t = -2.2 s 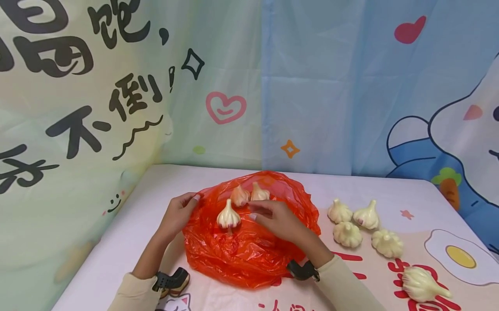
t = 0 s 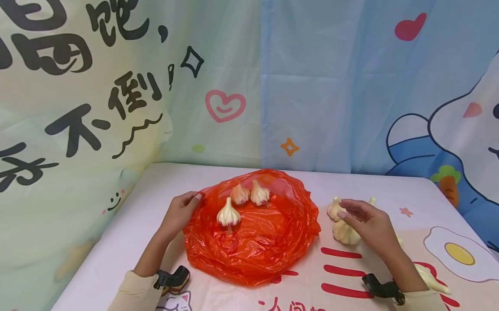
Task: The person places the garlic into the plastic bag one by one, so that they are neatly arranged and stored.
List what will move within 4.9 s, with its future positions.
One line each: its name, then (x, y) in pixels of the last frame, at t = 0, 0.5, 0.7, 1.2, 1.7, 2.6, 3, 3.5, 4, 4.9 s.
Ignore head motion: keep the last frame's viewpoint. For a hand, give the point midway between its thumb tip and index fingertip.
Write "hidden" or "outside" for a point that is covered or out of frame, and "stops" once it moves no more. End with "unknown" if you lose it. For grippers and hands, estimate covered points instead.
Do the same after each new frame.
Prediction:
white garlic bulb: (345, 232) (345, 232) (345, 232) (344, 234) (343, 236) (332, 232) (337, 225) (329, 218) (318, 206) (292, 203)
right hand: (343, 205) (341, 211) (339, 214) (338, 222) (340, 224) (334, 216) (341, 209) (332, 202) (323, 193) (297, 189)

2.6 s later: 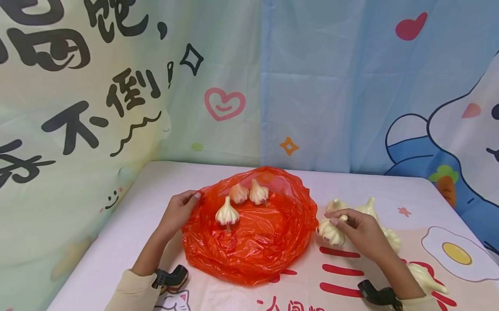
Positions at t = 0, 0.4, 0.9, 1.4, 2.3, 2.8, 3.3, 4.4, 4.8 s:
white garlic bulb: (331, 232) (337, 225) (328, 217) (317, 206) (291, 202) (278, 202) (270, 206) (254, 215) (251, 216)
right hand: (333, 215) (340, 209) (331, 202) (322, 193) (296, 188) (282, 189) (274, 194) (256, 202) (254, 203)

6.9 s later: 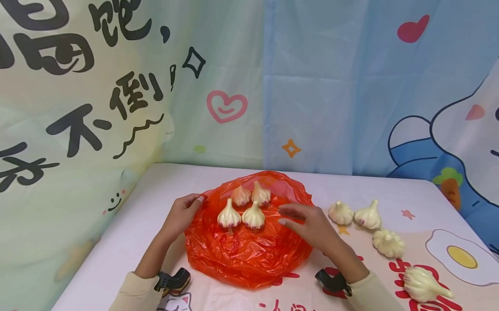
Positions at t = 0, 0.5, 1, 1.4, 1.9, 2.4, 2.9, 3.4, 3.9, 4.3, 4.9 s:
white garlic bulb: (341, 213) (341, 213) (341, 213) (341, 213) (341, 213) (338, 215) (335, 212) (329, 204) (312, 196) (300, 195) (293, 196)
right hand: (284, 214) (311, 213) (334, 196) (339, 192) (337, 199) (336, 200) (336, 197) (332, 189) (318, 181) (307, 182) (298, 184)

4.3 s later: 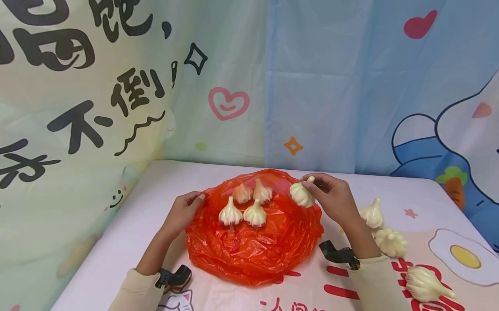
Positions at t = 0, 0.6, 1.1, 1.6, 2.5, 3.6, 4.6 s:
white garlic bulb: (302, 194) (295, 195) (283, 203) (276, 208) stops
right hand: (309, 181) (300, 182) (287, 190) (279, 196) (278, 203) (292, 197) (344, 219)

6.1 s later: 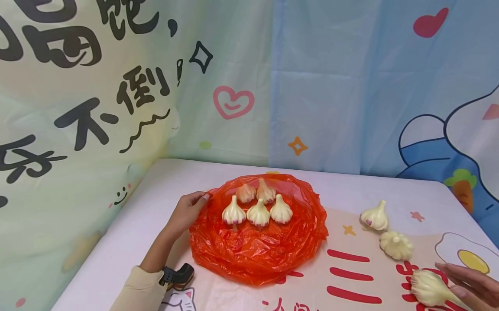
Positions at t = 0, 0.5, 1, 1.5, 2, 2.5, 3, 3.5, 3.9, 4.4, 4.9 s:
long-stemmed white garlic bulb: (430, 288) (429, 286) (427, 286) (425, 286) (414, 277) (385, 260) (352, 237) (324, 218) (308, 209) (286, 209) (271, 209)
right hand: (442, 266) (429, 271) unknown

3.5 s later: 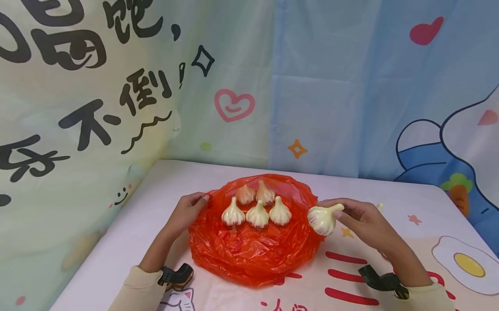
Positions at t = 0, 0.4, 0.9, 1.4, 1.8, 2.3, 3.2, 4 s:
long-stemmed white garlic bulb: (322, 219) (307, 210) (285, 210) (270, 210) (257, 214) (246, 220) (232, 238) (228, 243)
right hand: (330, 207) (314, 198) (293, 198) (276, 199) (265, 201) (253, 208) (236, 228) (233, 229)

